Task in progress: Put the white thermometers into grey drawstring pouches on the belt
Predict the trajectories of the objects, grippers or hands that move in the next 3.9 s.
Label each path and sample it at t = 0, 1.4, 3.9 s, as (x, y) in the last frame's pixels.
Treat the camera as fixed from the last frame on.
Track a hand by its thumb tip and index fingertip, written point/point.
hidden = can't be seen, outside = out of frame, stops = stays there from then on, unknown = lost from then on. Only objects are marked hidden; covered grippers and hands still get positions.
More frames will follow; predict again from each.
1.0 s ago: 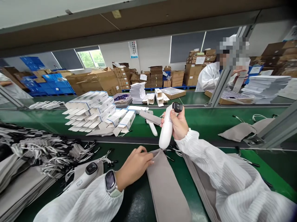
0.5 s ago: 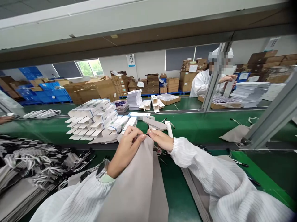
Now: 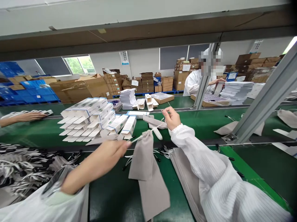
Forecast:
grey drawstring pouch: (154, 192) (149, 187) hidden
white thermometer: (157, 132) (157, 132) (175, 104)
left hand: (131, 140)/(125, 151) (140, 158)/(141, 164) (137, 157)/(135, 159)
right hand: (156, 116)/(158, 118) (177, 105)/(196, 89) (170, 105)/(173, 92)

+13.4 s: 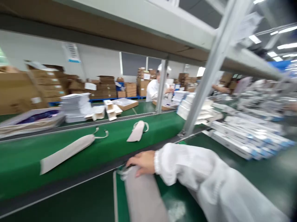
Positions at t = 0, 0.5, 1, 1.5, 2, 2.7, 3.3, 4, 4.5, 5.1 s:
stack of grey pouches: (144, 197) (136, 198) (128, 198) (123, 220) (119, 216) stops

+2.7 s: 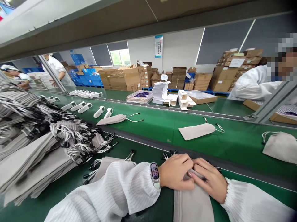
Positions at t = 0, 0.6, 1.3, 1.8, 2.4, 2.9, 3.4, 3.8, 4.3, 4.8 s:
grey drawstring pouch: (112, 120) (112, 120) (112, 120) (112, 120) (116, 127) (170, 128) (233, 130) stops
white thermometer: (108, 113) (108, 113) (108, 113) (108, 113) (108, 113) (108, 113) (121, 120) hidden hidden hidden
grey drawstring pouch: hidden hidden hidden hidden hidden hidden (178, 177) (196, 181) (196, 166) (211, 180)
right hand: (193, 171)/(192, 175) (193, 172)/(193, 176) (192, 171)/(193, 175) (195, 172)/(195, 174) (142, 130)/(134, 123) (161, 119)/(155, 120) (144, 121)/(146, 116) (197, 124)/(200, 102) (193, 133)/(188, 147) (211, 120)/(203, 126)

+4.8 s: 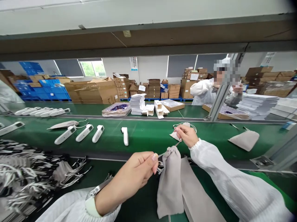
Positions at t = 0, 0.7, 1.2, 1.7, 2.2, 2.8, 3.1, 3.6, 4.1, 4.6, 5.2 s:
grey drawstring pouch: (170, 182) (184, 140) (219, 150) stops
white thermometer: (125, 136) (125, 136) (125, 136) (135, 140) (144, 126) hidden hidden hidden hidden hidden hidden
grey drawstring pouch: (200, 196) (200, 196) (200, 196) (200, 196) (151, 182) (135, 187) (134, 184) (169, 125) (208, 143) stops
white thermometer: (98, 133) (98, 133) (98, 133) (98, 133) (98, 133) (98, 133) (98, 133) (98, 133) (144, 136) (154, 126) (136, 133)
grey drawstring pouch: hidden hidden hidden hidden hidden (165, 192) (165, 192) (165, 192) (165, 192) (161, 189) (119, 182)
left hand: (158, 151)/(155, 170) outside/(194, 210) (159, 173)/(160, 167) (157, 173)/(156, 175) (156, 149)/(151, 153) (145, 138)/(143, 142) (144, 142)/(143, 156) (166, 170)/(169, 160) (151, 173)/(159, 166) (159, 163)/(156, 166) (142, 136)/(141, 141)
right hand: (177, 128)/(174, 133) (181, 133)/(186, 131) (154, 127)/(153, 127) (145, 139)/(147, 130) (155, 123)/(160, 109) (153, 122)/(153, 137) (162, 119)/(156, 127) (170, 118)/(175, 116) (149, 140)/(151, 131) (160, 118)/(167, 104) (143, 129)/(145, 145)

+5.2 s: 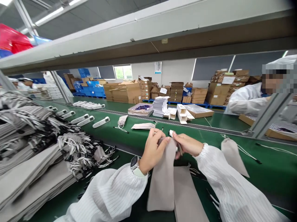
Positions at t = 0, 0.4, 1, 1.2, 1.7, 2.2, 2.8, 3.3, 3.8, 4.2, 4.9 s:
grey drawstring pouch: (162, 176) (177, 179) (207, 139) (221, 143) outside outside outside outside outside hidden hidden
white thermometer: (133, 130) (133, 130) (133, 130) (133, 130) (192, 135) (170, 135) hidden hidden hidden hidden hidden
grey drawstring pouch: (188, 194) (188, 194) (188, 194) (188, 194) (192, 208) (175, 182) (180, 177) (183, 146) hidden hidden hidden
white thermometer: (118, 130) (118, 130) (118, 130) (118, 130) (118, 130) (118, 130) (118, 130) (118, 130) (118, 130) (213, 143) (185, 133)
grey drawstring pouch: hidden hidden hidden hidden hidden (205, 204) (205, 204) (205, 204) (205, 204) (180, 189) (186, 179)
left hand: (168, 138)/(167, 143) (175, 148)/(171, 163) (204, 219)/(203, 197) (190, 208)/(187, 206) (171, 173)/(175, 177) (170, 144)/(170, 149) (170, 147)/(162, 157) (177, 146)/(179, 145) (189, 210)/(188, 213) (174, 178)/(173, 173) (184, 165)/(174, 168)
right hand: (170, 132)/(170, 148) (190, 122)/(188, 127) (205, 133)/(212, 127) (199, 138)/(207, 131) (191, 130)/(195, 120) (176, 131)/(174, 130) (189, 121)/(181, 130) (163, 143)/(163, 139) (224, 140)/(230, 135) (204, 134)/(208, 130) (189, 125)/(191, 119)

